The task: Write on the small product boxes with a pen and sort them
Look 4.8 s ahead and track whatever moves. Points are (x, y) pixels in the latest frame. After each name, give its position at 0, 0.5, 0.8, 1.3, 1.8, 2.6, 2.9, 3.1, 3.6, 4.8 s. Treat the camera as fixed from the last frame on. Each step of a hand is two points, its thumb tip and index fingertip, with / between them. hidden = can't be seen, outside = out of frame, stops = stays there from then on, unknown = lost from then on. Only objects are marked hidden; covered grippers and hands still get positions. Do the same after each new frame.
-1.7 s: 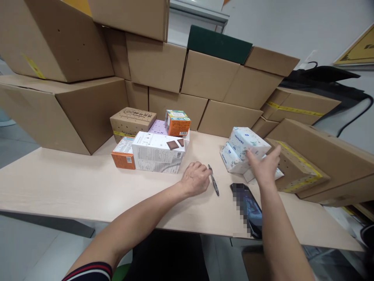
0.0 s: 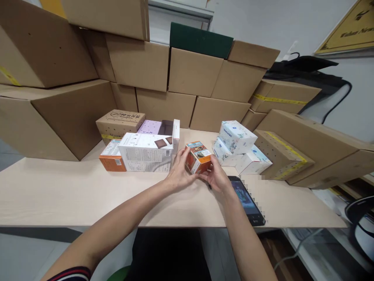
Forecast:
black pen: (208, 185) (208, 172) (209, 165) (209, 156) (214, 151) (216, 161) (237, 162) (235, 160) (223, 163) (215, 162)
small orange printed box: (198, 157) (197, 163) (198, 167) (199, 166) (202, 168) (200, 169) (199, 170) (199, 170) (198, 168) (196, 169)
right hand: (212, 154)/(202, 156) (204, 173)/(204, 167) unknown

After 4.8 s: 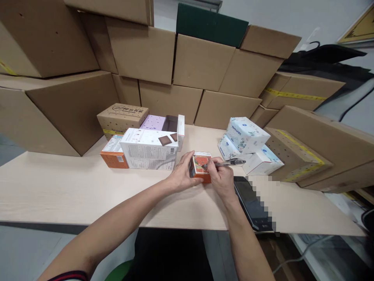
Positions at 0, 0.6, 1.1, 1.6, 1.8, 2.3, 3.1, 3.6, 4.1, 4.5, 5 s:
black handheld scanner phone: (254, 204) (254, 204) (254, 204) (247, 199) (247, 198) (242, 194) (212, 182) (209, 180) (209, 180) (213, 181) (247, 192)
black pen: (225, 163) (242, 160) (225, 170) (210, 180) stops
small orange printed box: (201, 168) (204, 167) (204, 167) (205, 166) (206, 167) (193, 162) stops
left hand: (202, 181)/(193, 151) (202, 181)/(194, 150) (202, 181)/(194, 151) (201, 179)/(196, 152) (203, 183)/(206, 160) (219, 182)/(221, 188) (203, 167)/(212, 171) (199, 168)/(207, 172) (200, 168)/(208, 172) (202, 168)/(211, 172) (215, 181)/(222, 187)
right hand: (210, 160)/(207, 166) (227, 158)/(222, 161) (219, 172)/(219, 171) (240, 207)/(264, 199) (241, 204)/(261, 196) (233, 202)/(261, 191) (206, 192)/(231, 176) (204, 192)/(227, 176) (203, 192)/(227, 176) (207, 194)/(233, 178) (237, 200)/(268, 192)

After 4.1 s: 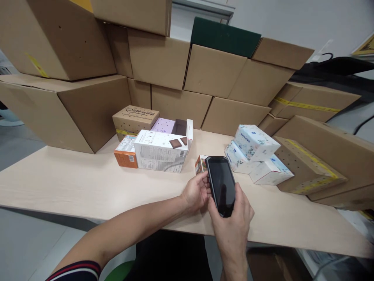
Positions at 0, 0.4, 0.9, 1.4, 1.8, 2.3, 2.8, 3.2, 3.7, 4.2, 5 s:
black handheld scanner phone: (221, 185) (225, 186) (257, 200) (262, 207) (268, 213) stops
small orange printed box: (201, 165) (201, 165) (201, 165) (201, 165) (201, 165) (222, 156) (221, 155) (226, 154) stops
white Super Meal box: (161, 151) (161, 151) (161, 151) (161, 151) (161, 151) (161, 151) (161, 151) (161, 151) (173, 156) (199, 163) (193, 175)
left hand: (208, 172)/(216, 177) (210, 173)/(220, 177) (225, 187)/(230, 193) (231, 211)/(228, 220) (231, 251)/(222, 250) (232, 248)/(216, 246) (236, 251)/(215, 245) (236, 249)/(215, 245) (231, 246)/(214, 243) (179, 142)/(176, 156) (174, 163)/(175, 154)
right hand: (212, 197)/(237, 183) (215, 199)/(243, 185) (246, 207)/(278, 202) (252, 212)/(276, 209) (211, 183)/(226, 166) (221, 162)/(232, 148) (218, 157)/(226, 152) (201, 155)/(206, 141) (190, 161)/(194, 138) (229, 154)/(213, 160) (213, 197)/(211, 180)

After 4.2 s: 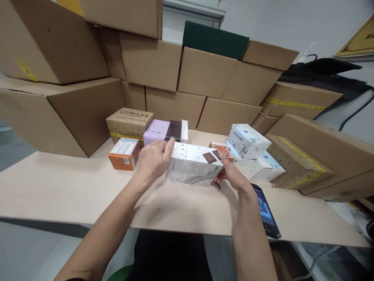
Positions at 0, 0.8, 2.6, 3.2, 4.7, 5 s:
black pen: (218, 184) hidden hidden hidden (219, 157) (209, 159)
white Super Meal box: (193, 163) (189, 176) (199, 172) (196, 184) (195, 189) (195, 188)
left hand: (173, 143)/(171, 157) (170, 164)/(170, 155) (174, 169)/(178, 154) (168, 192)/(176, 184) (181, 169)/(176, 166) (176, 166)/(177, 167)
right hand: (222, 152)/(208, 159) (209, 196)/(206, 179) (234, 180)/(217, 164) (215, 209)/(221, 182) (212, 158)/(208, 158) (200, 160)/(200, 164)

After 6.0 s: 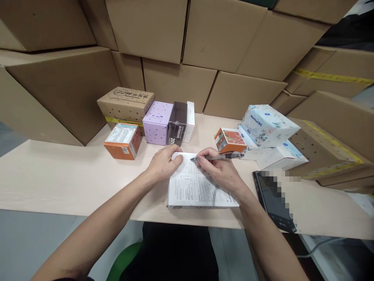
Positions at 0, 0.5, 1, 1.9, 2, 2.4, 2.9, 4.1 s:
black handheld scanner phone: (275, 201) (275, 201) (275, 201) (267, 199) (267, 202) (239, 218) (214, 205) (262, 193)
black pen: (219, 157) (256, 158) (245, 164) (228, 173) stops
white Super Meal box: (201, 181) (200, 180) (200, 179) (205, 185) (205, 185) (205, 185) (205, 185) (198, 192)
left hand: (180, 156)/(182, 157) (180, 155)/(182, 155) (179, 152)/(180, 153) (173, 178)/(177, 175) (188, 204)/(192, 201) (208, 197)/(221, 190) (193, 181)/(208, 173) (179, 205)/(182, 194)
right hand: (199, 157)/(199, 161) (240, 156)/(240, 161) (223, 171)/(225, 173) (257, 204)/(285, 193) (256, 209)/(286, 195) (224, 229)/(258, 193) (200, 218)/(234, 181) (245, 200)/(282, 184)

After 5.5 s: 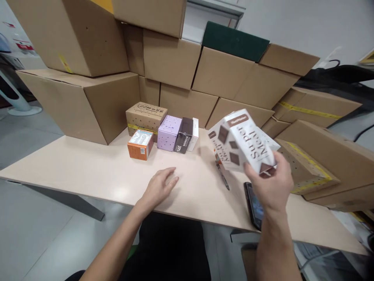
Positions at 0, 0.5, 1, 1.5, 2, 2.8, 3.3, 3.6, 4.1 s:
black pen: (223, 176) (223, 176) (223, 176) (223, 176) (223, 176) hidden hidden hidden (219, 166)
flat white power bank box: (194, 134) (194, 134) (194, 134) (198, 132) (215, 142) (190, 165) (189, 163) (189, 168) (187, 168)
left hand: (178, 177)/(176, 168) (179, 184)/(181, 179) (180, 184)/(181, 180) (180, 185)/(181, 181) (178, 182)/(181, 178) (160, 167)/(163, 161) (160, 167)/(161, 162) (160, 166)/(162, 165) (165, 171)/(161, 163)

